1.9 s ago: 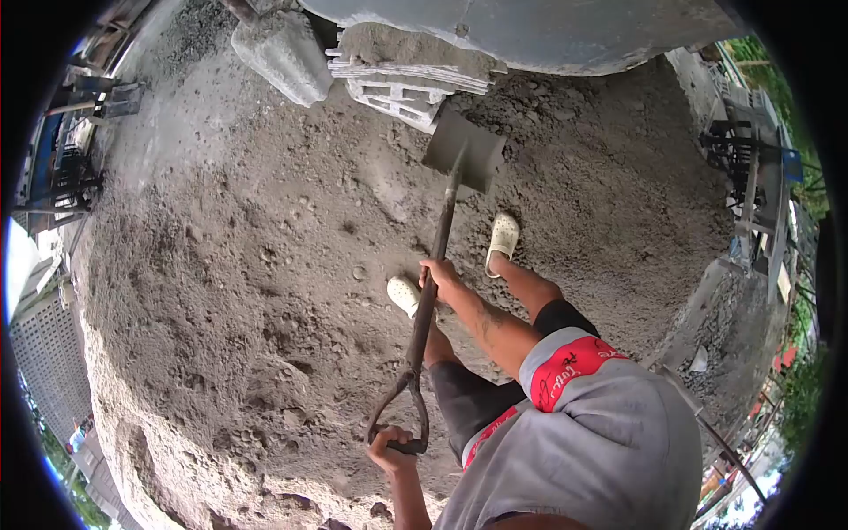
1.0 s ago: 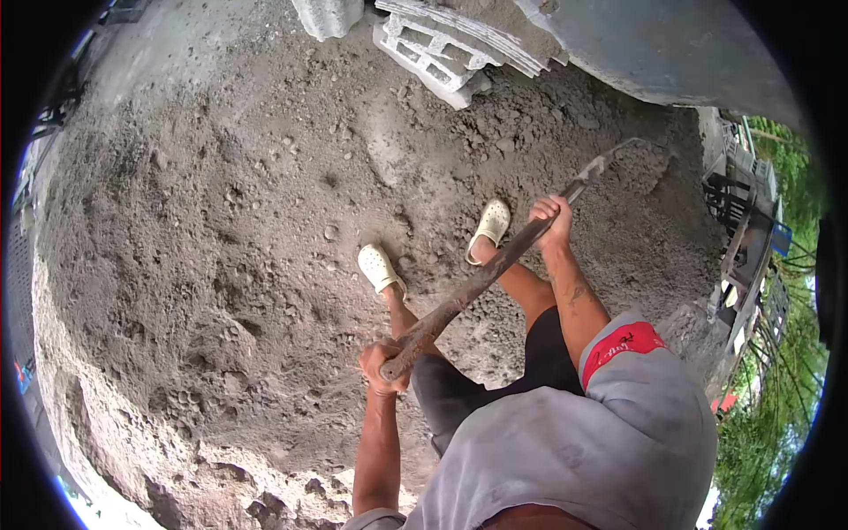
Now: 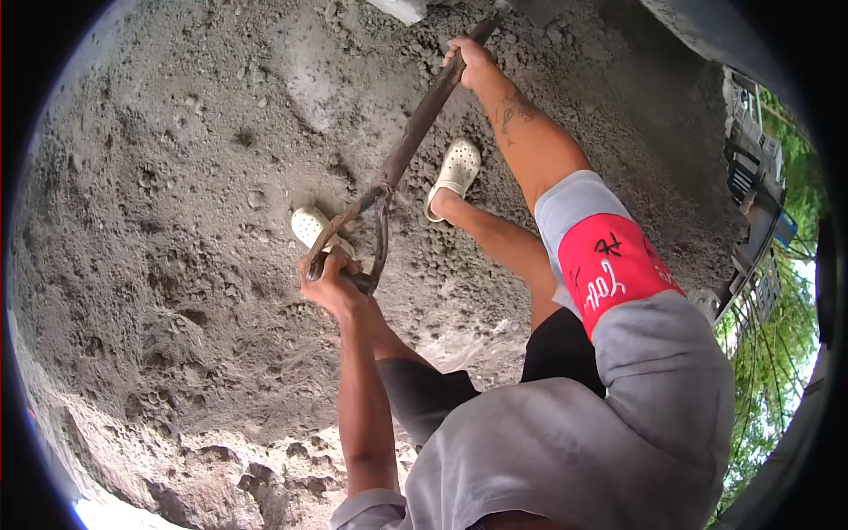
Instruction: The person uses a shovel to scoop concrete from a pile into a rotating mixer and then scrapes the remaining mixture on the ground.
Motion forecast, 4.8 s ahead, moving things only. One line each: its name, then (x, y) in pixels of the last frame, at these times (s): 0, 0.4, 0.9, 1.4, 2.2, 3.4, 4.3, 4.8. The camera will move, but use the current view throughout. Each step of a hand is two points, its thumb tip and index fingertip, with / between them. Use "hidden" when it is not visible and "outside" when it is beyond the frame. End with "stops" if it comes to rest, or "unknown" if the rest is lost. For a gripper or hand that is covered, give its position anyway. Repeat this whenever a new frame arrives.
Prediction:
metal shovel with D-handle: (431, 106) (515, 229) (345, 295) (417, 140) (674, 442) outside hidden (702, 13)
left hand: (338, 259)/(331, 261) (337, 389)/(326, 387) (291, 518)/(293, 522) (304, 326)/(303, 333) outside outside unknown
right hand: (450, 46)/(452, 51) (587, 124)/(589, 145) (322, 290)/(328, 296) (424, 83)/(428, 87) (717, 358)/(701, 373) (473, 438)/(460, 438) (737, 283)/(716, 321) (620, 40)/(613, 39)

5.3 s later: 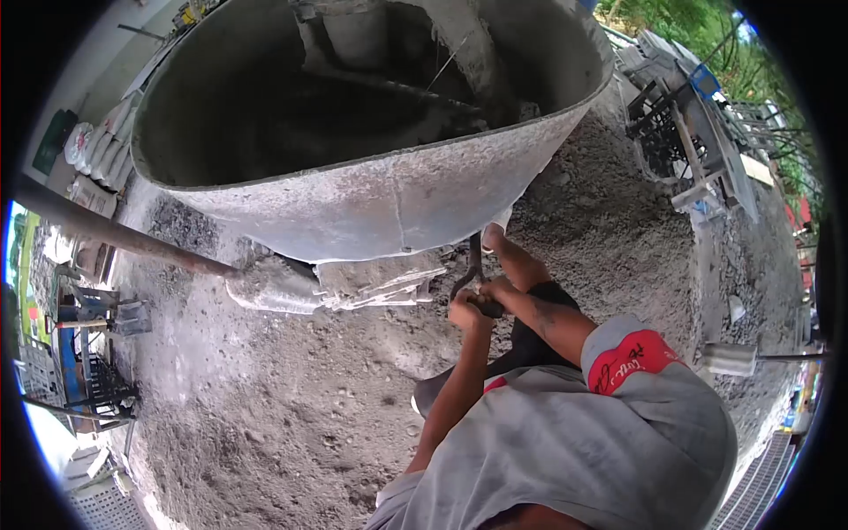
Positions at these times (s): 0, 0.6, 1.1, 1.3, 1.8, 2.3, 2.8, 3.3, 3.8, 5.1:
metal shovel with D-handle: (476, 249) (466, 286) (454, 330) (453, 329) (481, 353) (668, 259) (635, 365) (534, 477) (585, 511) (492, 239)
left hand: (464, 288)/(471, 295) (452, 363)/(454, 362) (439, 426)/(438, 424) (430, 442)/(429, 444) (403, 440)/(405, 447) (579, 351)/(565, 348) (450, 507)/(448, 511) outside outside (494, 275)/(496, 282)
right hand: (477, 286)/(483, 289) (469, 350)/(473, 345) (450, 334)/(452, 343) (443, 311)/(445, 315) (472, 335)/(475, 337) (675, 230)/(668, 238) (649, 374)/(636, 362) (537, 488)/(536, 481) (560, 481)/(541, 481) (494, 295)/(493, 298)

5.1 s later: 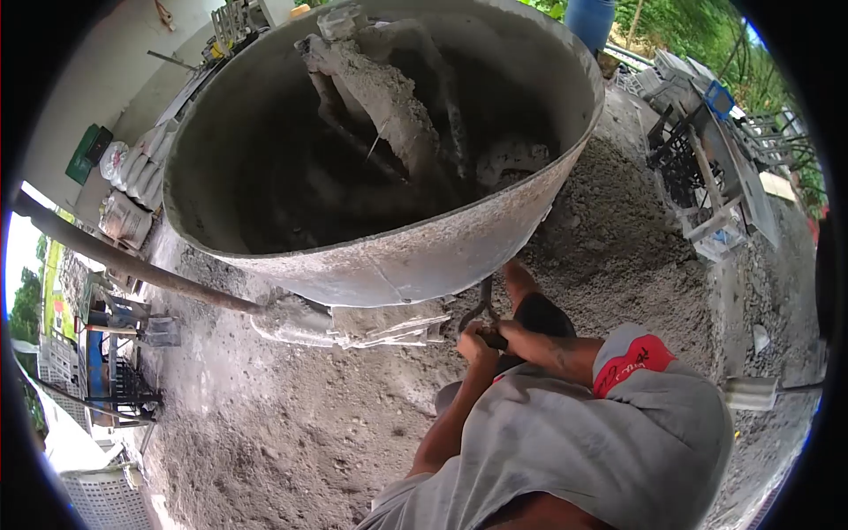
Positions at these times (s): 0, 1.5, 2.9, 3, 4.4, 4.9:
metal shovel with D-handle: (486, 291) (459, 349) (545, 501) (515, 502) (504, 508) hidden
left hand: (483, 328)/(484, 334) (455, 425)/(454, 420) outside outside (507, 507)/(495, 495) unknown
right hand: (490, 344)/(488, 346) (473, 365)/(474, 375) (499, 445)/(479, 445) (494, 480)/(491, 468) outside unknown

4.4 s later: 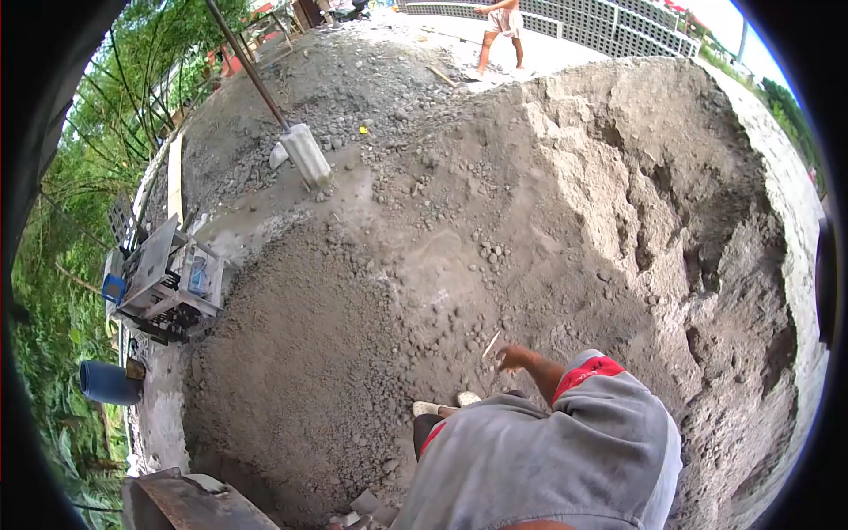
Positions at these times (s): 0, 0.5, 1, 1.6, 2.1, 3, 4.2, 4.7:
metal shovel with D-handle: (367, 514) hidden hidden (349, 460) (356, 336) (384, 403) (377, 379) (380, 429)

